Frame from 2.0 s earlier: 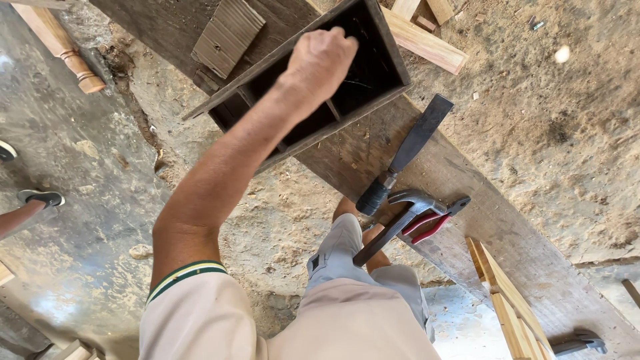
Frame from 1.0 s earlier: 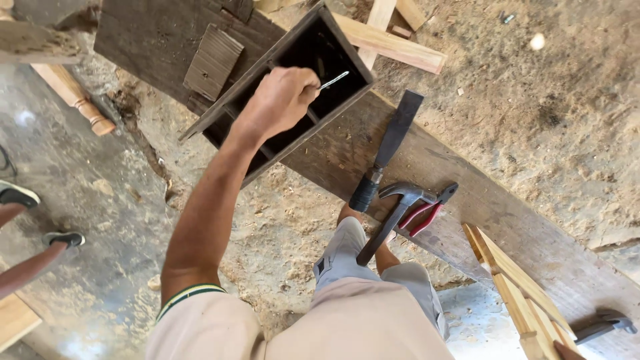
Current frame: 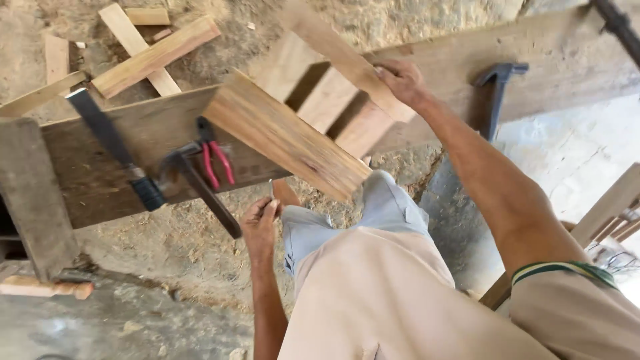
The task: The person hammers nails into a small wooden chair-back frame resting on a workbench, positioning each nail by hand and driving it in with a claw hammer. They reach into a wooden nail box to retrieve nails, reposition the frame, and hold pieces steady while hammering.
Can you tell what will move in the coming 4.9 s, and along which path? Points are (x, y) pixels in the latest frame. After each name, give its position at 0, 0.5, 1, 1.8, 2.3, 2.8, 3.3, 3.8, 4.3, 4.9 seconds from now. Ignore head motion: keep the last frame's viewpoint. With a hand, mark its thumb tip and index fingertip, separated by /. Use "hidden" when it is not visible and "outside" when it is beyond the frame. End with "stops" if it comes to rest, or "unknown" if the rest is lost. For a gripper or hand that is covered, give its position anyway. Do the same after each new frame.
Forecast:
steel nail: (272, 190) (460, 98) (465, 77) (459, 74) (460, 72) (459, 76) (459, 74) (378, 31) outside outside
slatted wooden chair-back frame: (312, 105) (326, 89) (326, 89) (326, 89) (326, 89) (326, 89) (326, 89) (326, 89) (378, 78) (484, 107)
claw hammer with gray handle: (496, 96) (510, 95) (532, 94) (503, 85) (509, 81) (499, 86) (495, 89) (482, 134) (536, 87) (569, 167)
left hand: (273, 201)/(274, 196) (447, 110)/(442, 109) (454, 80)/(451, 81) (453, 75)/(450, 79) (454, 74)/(452, 80) (453, 76)/(451, 77) (449, 81)/(444, 82) outside outside (390, 15)/(389, 18)
right hand: (377, 71)/(376, 63) (492, 126)/(520, 110) (518, 124)/(528, 108) (492, 109)/(505, 81) (494, 114)/(510, 84) (489, 113)/(501, 86) (485, 120)/(502, 93) (459, 152)/(459, 150) (486, 110)/(491, 105) (520, 165)/(525, 164)

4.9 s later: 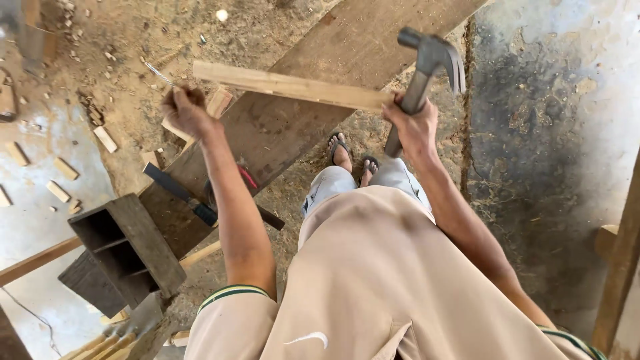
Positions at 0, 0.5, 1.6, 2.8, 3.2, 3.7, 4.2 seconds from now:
steel nail: (158, 73) hidden (362, 39) (365, 46) stops
slatted wooden chair-back frame: (295, 88) (302, 63) (292, 51) (296, 53) (298, 51) stops
claw hammer with gray handle: (420, 82) (423, 53) (465, 84) (472, 88) (405, 65) (499, 98) (437, 60)
left hand: (182, 86)/(180, 89) (335, 41)/(342, 32) (360, 50)/(366, 40) (365, 54)/(365, 45) (366, 49)/(366, 44) (364, 51)/(370, 43) (361, 53)/(369, 44)
right hand: (386, 105)/(393, 100) (390, 70)/(398, 69) (424, 128)/(468, 103) (433, 111)/(497, 81) (394, 124)/(417, 75) (449, 111)/(524, 90) (415, 112)/(452, 69)

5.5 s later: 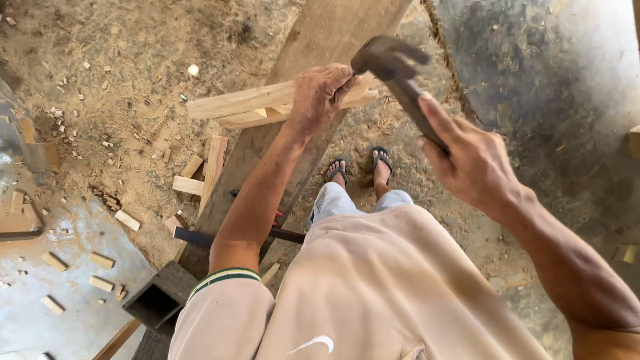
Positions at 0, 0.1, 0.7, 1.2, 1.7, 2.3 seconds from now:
steel nail: (354, 74) (354, 71) (352, 80) (344, 129) (346, 124) (348, 119)
slatted wooden chair-back frame: (283, 99) (283, 97) (283, 103) (274, 134) (275, 142) (280, 137)
claw hammer with gray handle: (405, 88) (449, 70) (442, 92) (437, 134) (395, 155) (397, 131)
left hand: (356, 75)/(354, 73) (357, 75)/(355, 72) (353, 88)/(349, 70) (345, 143)/(346, 126) (343, 132)/(342, 125) (346, 127)/(343, 120)
right hand: (423, 140)/(428, 90) (444, 139)/(467, 94) (436, 149)/(459, 108) (440, 186)/(457, 149) (418, 193)/(413, 159) (418, 180)/(406, 141)

